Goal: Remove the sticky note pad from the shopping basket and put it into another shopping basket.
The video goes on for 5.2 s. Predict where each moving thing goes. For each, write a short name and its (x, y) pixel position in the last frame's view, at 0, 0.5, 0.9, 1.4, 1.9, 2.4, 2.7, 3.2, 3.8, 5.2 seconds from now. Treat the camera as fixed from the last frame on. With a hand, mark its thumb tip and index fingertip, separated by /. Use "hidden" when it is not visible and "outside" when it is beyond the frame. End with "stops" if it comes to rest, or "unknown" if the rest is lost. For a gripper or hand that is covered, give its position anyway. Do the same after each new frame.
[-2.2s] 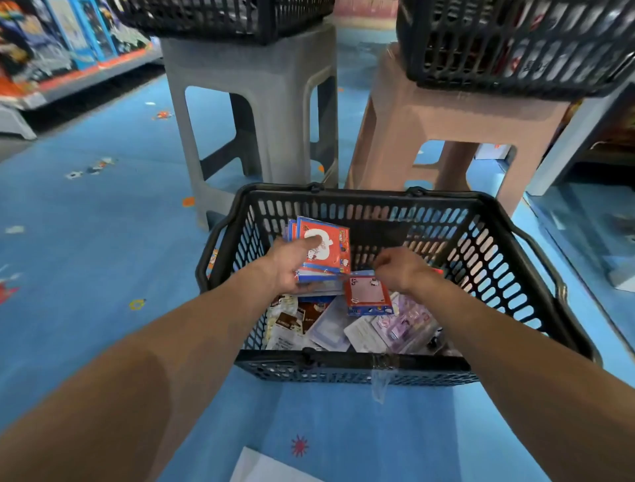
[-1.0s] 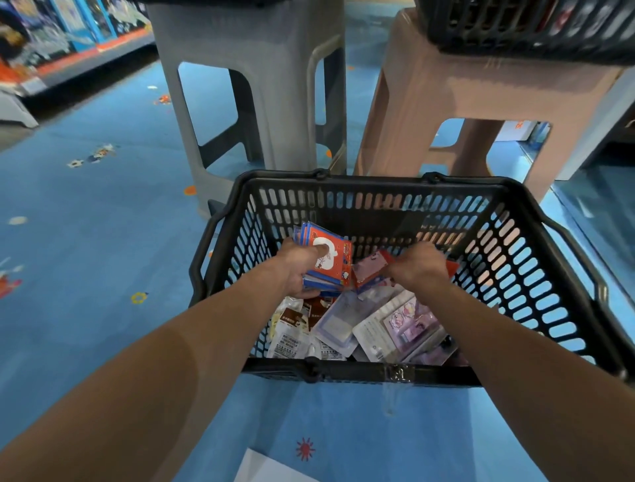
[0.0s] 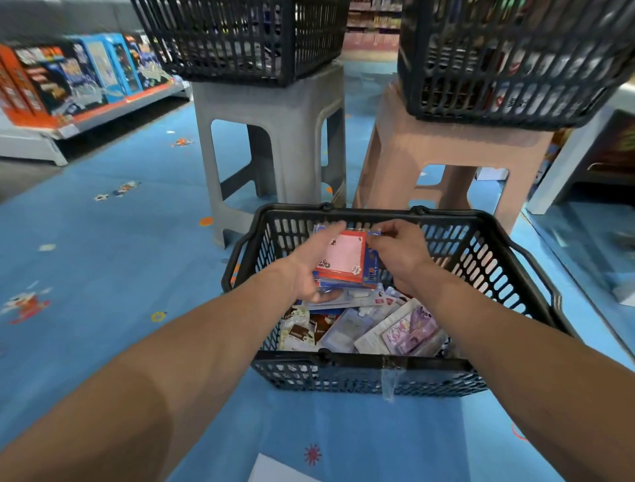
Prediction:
stack of red and blue sticky note pads: (332, 270) (352, 261) (357, 254) (354, 256) (361, 258) (353, 252) (354, 251) (359, 278) (356, 278) (331, 243)
pink sticky note pad with red border: (346, 256) (352, 261) (355, 261) (353, 264) (359, 266) (349, 260) (351, 258) (354, 270) (357, 282) (326, 240)
pink sticky note pad with red border: (430, 279) (430, 279) (430, 279) (430, 279) (430, 279) (430, 279) (430, 279) (430, 279) (413, 282) (367, 251)
left hand: (350, 234)/(349, 259) (354, 258)/(358, 262) (334, 214)/(366, 258) (345, 215)/(353, 237) (340, 216)/(353, 237) (325, 220)/(348, 240) (333, 220)/(350, 251) (365, 314)/(359, 280) (362, 286)/(354, 271) (348, 238)/(336, 241)
right hand: (369, 235)/(372, 232) (351, 254)/(357, 250) (358, 266)/(368, 234) (374, 209)/(368, 226) (378, 219)/(367, 230) (338, 265)/(352, 233) (355, 279)/(363, 240) (356, 312)/(357, 274) (418, 303)/(420, 292) (393, 248)/(389, 230)

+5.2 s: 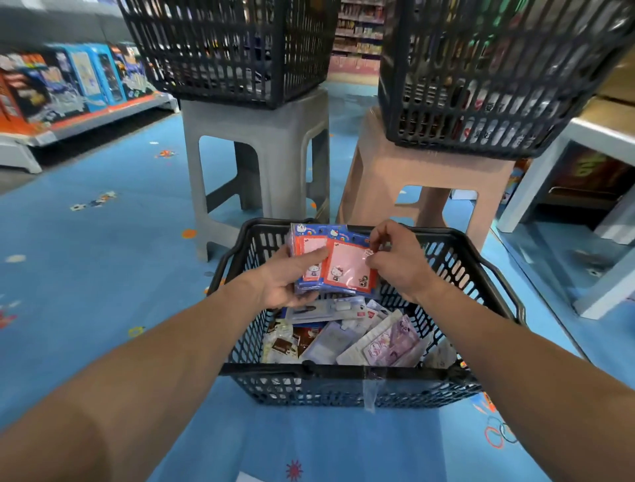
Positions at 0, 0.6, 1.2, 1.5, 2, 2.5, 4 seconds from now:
stack of red and blue sticky note pads: (316, 257) (326, 251) (340, 264) (339, 263) (341, 263) (340, 266) outside
pink sticky note pad with red border: (350, 265) (331, 251) (341, 266) (341, 268) (342, 268) (341, 270) outside
left hand: (332, 253)/(321, 256) (348, 259)/(326, 245) (348, 296)/(338, 250) (346, 297)/(335, 251) (353, 296)/(343, 256) (349, 301)/(343, 261) outside
right hand: (375, 263)/(370, 246) (347, 236)/(347, 234) (355, 207)/(344, 234) (350, 229)/(342, 236) (352, 230)/(343, 235) (357, 230)/(348, 235) outside

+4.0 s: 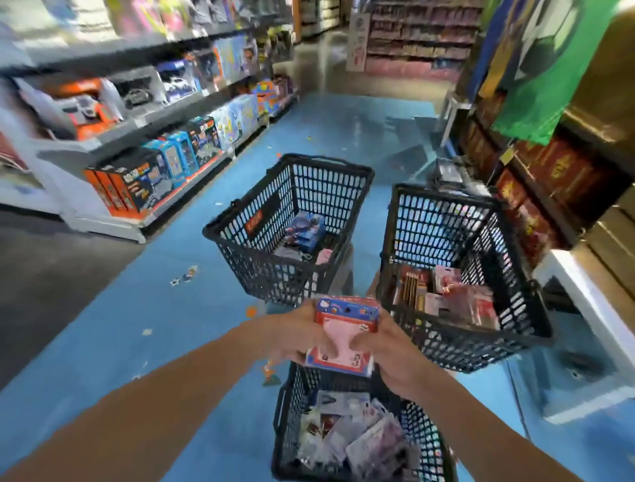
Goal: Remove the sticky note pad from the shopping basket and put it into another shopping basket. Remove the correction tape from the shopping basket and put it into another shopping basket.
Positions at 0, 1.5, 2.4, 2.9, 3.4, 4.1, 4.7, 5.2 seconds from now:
stack of red and blue sticky note pads: (343, 335) (428, 240) (411, 261) (413, 263) (413, 263) (413, 263) hidden hidden
pink sticky note pad with red border: (343, 337) (432, 234) (413, 256) hidden hidden hidden hidden hidden
left hand: (332, 355)/(337, 318) (418, 237)/(426, 233) (411, 259)/(398, 256) (434, 226)/(419, 212) (383, 223)/(380, 211) (329, 435)/(314, 432) (355, 459)/(348, 441) (370, 449)/(366, 432)
right hand: (352, 351)/(346, 314) (435, 244)/(439, 240) (416, 259)/(426, 261) (437, 226)/(456, 219) (405, 231)/(423, 203) (360, 447)/(362, 445) (371, 451)/(374, 442) (385, 446)/(373, 426)

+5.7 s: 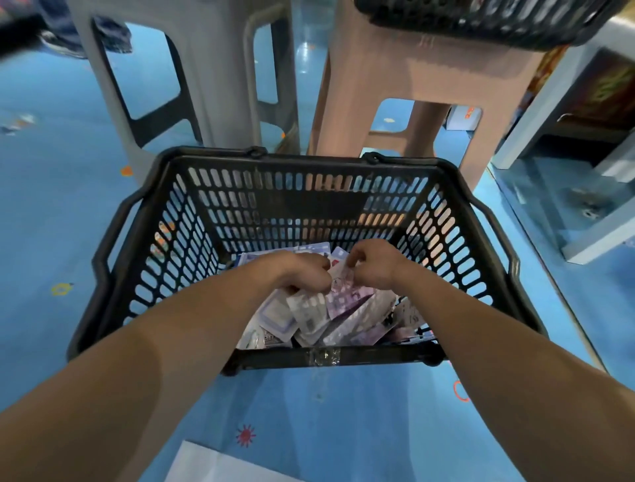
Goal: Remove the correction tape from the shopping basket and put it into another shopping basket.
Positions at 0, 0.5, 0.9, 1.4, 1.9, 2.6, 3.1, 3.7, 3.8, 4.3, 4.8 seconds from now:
pink correction tape pack: (344, 288) (338, 242) (332, 219) (373, 258) hidden hidden hidden hidden hidden hidden hidden
lavender card holder pack: (312, 306) (307, 248) (286, 229) (291, 243) (280, 253) (281, 251) (282, 256) (275, 234) (275, 226) (261, 226) (266, 218)
lavender card holder pack: (288, 254) (288, 254) (288, 254) (288, 254) (288, 254) (302, 251) (312, 248) (276, 259) (277, 254) (293, 244) (321, 225)
left hand: (328, 287)/(328, 275) (303, 261)/(311, 261) (292, 238)/(305, 241) (304, 212)/(314, 251) (292, 277)/(265, 264) (269, 281)/(256, 233) (269, 286)/(259, 241) (279, 274)/(260, 222) (281, 271)/(263, 222) (295, 251)/(288, 218) (271, 220)/(285, 206)
right hand: (354, 273)/(349, 267) (329, 241)/(340, 252) (324, 238)/(330, 234) (370, 260)/(369, 261) (373, 257)/(381, 261) (326, 282)/(322, 267) (313, 264)/(314, 264) (315, 234)/(316, 220) (319, 230)/(316, 214) (302, 206)/(306, 205) (318, 223)/(319, 212)

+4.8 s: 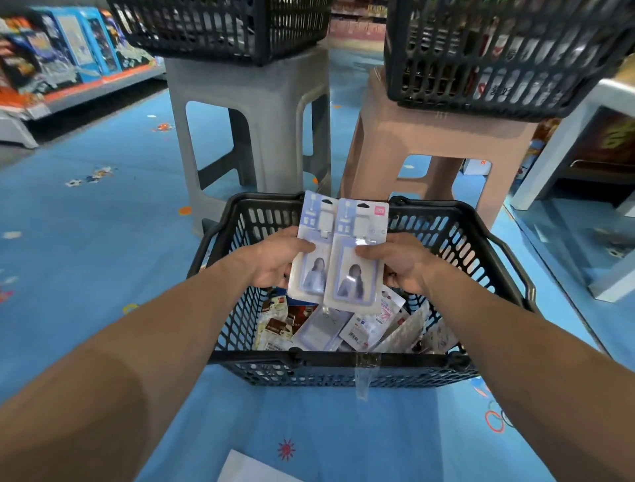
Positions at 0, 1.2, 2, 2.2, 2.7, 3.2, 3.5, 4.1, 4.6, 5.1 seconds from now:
lavender card holder pack: (357, 255) (296, 279) (294, 280) (294, 280) (288, 284) hidden hidden hidden hidden hidden
lavender card holder pack: hidden (321, 321) (298, 333) (296, 326) (327, 296) (321, 278) (317, 282) (307, 285) (306, 286) (301, 274)
lavender card holder pack: (349, 315) (349, 315) (349, 315) (349, 315) (349, 315) (349, 315) (349, 315) (345, 308) (349, 308) (344, 285)
left hand: (316, 251)/(327, 239) (291, 299)/(292, 282) (286, 298)/(288, 276) (283, 296)/(289, 275) (290, 285)/(299, 282) (340, 270)/(332, 267) (328, 292)/(319, 273) (317, 298)/(304, 275) (315, 298)/(304, 275) (312, 285)/(306, 263)
right hand: (356, 253)/(356, 244) (344, 317)/(361, 295) (335, 326)/(341, 322) (331, 310)/(341, 303) (350, 256)/(348, 256) (354, 244)/(353, 239) (361, 263)/(368, 268) (356, 322)/(373, 297) (368, 302)/(372, 280) (356, 270)/(353, 261)

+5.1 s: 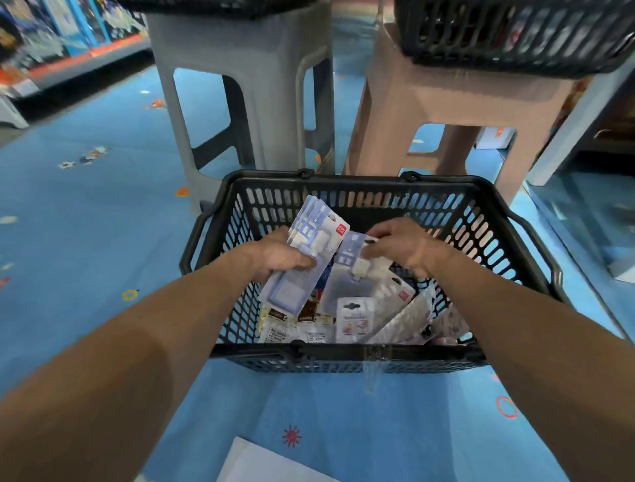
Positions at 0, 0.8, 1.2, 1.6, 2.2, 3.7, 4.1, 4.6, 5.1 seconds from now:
lavender card holder pack: (352, 275) (345, 257) (342, 264) (317, 269) (315, 263) hidden hidden hidden hidden
lavender card holder pack: (392, 298) (392, 298) (392, 298) (378, 298) (378, 280) (340, 258) (335, 266) (324, 274) (314, 256)
lavender card holder pack: (405, 320) (405, 320) (405, 320) (405, 320) (405, 320) (405, 320) (405, 320) (397, 317) (400, 245)
left hand: (316, 269)/(310, 245) (332, 207)/(343, 233) (352, 261)/(345, 249) (320, 286)/(312, 260) (320, 273)/(303, 242) (334, 220)/(330, 239) (344, 273)/(334, 260) (331, 279)/(324, 266) (324, 254)/(311, 236)
right hand: (363, 253)/(360, 243) (368, 189)/(369, 190) (371, 196)/(371, 200) (385, 295)/(390, 286) (377, 244)/(378, 236) (367, 202)/(380, 206) (387, 239)/(387, 258) (380, 294)/(401, 297) (392, 225)/(394, 219)

